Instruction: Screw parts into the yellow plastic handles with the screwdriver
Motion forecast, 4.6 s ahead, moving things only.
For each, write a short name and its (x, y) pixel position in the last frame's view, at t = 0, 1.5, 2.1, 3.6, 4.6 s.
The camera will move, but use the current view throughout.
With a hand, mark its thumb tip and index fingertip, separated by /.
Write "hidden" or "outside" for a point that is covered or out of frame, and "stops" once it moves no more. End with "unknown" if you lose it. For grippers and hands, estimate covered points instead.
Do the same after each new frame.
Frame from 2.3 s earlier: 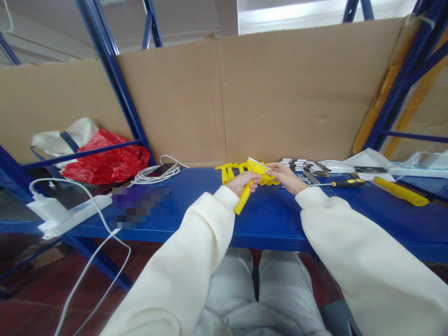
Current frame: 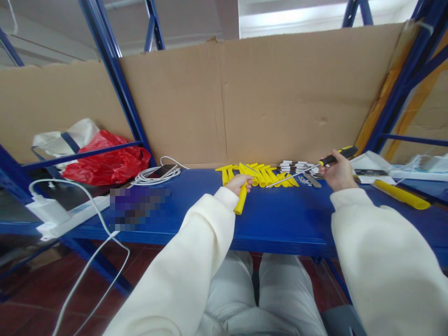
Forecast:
black and yellow screwdriver: hidden (319, 159) (315, 155) (305, 158) (305, 158)

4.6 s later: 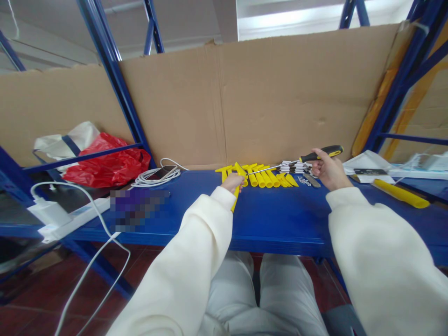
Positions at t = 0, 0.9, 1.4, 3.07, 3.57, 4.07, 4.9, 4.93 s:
black and yellow screwdriver: (303, 159) (301, 160) (299, 159) hidden (293, 158) stops
right hand: (309, 147)/(314, 152) (314, 142)/(317, 152) (324, 148)/(319, 152) unknown

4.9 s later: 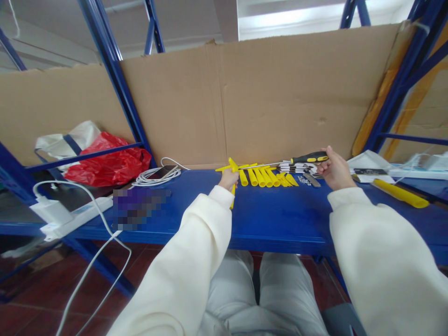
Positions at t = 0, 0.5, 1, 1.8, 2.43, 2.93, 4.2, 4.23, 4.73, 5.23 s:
right hand: (322, 145)/(323, 150) (321, 143)/(327, 155) stops

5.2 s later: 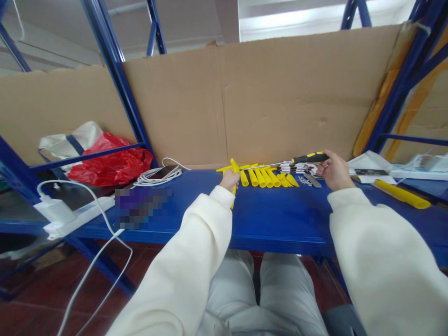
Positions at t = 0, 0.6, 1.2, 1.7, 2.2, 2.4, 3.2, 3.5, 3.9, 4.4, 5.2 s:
yellow plastic scraper handle: (234, 185) (234, 185) (234, 185) (235, 185) (236, 184) (236, 184) (241, 181) (246, 181) stops
black and yellow screwdriver: (293, 161) (293, 162) (293, 159) (296, 159) (296, 165) (292, 168) (275, 184) (273, 186) stops
left hand: (242, 175)/(242, 173) (242, 174)/(242, 173) (240, 175)/(242, 173) (242, 175)/(243, 173) (243, 174)/(244, 172) (243, 174)/(244, 172) (245, 180)/(245, 165) (246, 183)/(252, 171) (246, 184)/(253, 175) stops
right hand: (320, 149)/(330, 156) (318, 146)/(330, 157) (316, 145)/(326, 156) (324, 144)/(329, 157) (320, 146)/(328, 159) (314, 149)/(321, 159) (293, 176)/(297, 181) (291, 179)/(296, 188) (294, 182)/(299, 187) (313, 184)/(308, 185) (305, 182)/(301, 184)

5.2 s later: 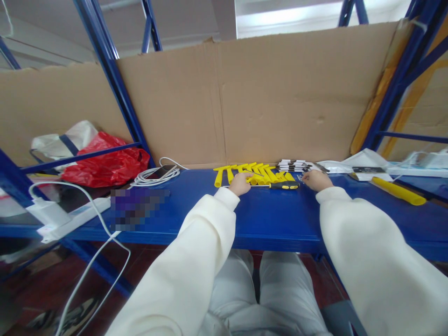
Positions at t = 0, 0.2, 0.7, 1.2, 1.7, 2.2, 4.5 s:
yellow plastic scraper handle: (248, 181) (249, 181) (251, 181) (252, 182) (257, 183) stops
left hand: (246, 185)/(254, 175) (246, 185)/(255, 176) (248, 185)/(257, 177) (249, 185)/(257, 177) (256, 186)/(265, 178) (255, 186)/(264, 178) (253, 184)/(265, 172)
right hand: (304, 180)/(300, 182) (303, 179)/(300, 182) (303, 181)/(302, 183) (304, 178)/(300, 178) (266, 177)/(267, 179) (266, 178)/(267, 181) unknown

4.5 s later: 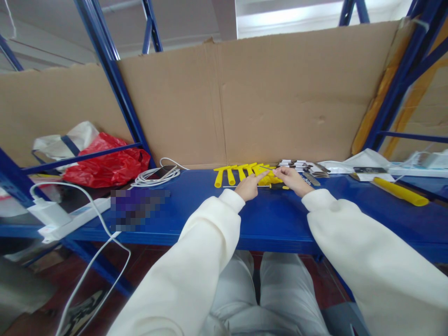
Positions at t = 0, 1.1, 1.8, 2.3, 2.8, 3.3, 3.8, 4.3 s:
left hand: (253, 185)/(266, 172) (253, 181)/(262, 164) (253, 181)/(263, 166) (253, 181)/(264, 165) (264, 186)/(262, 165) (271, 187)/(267, 168) stops

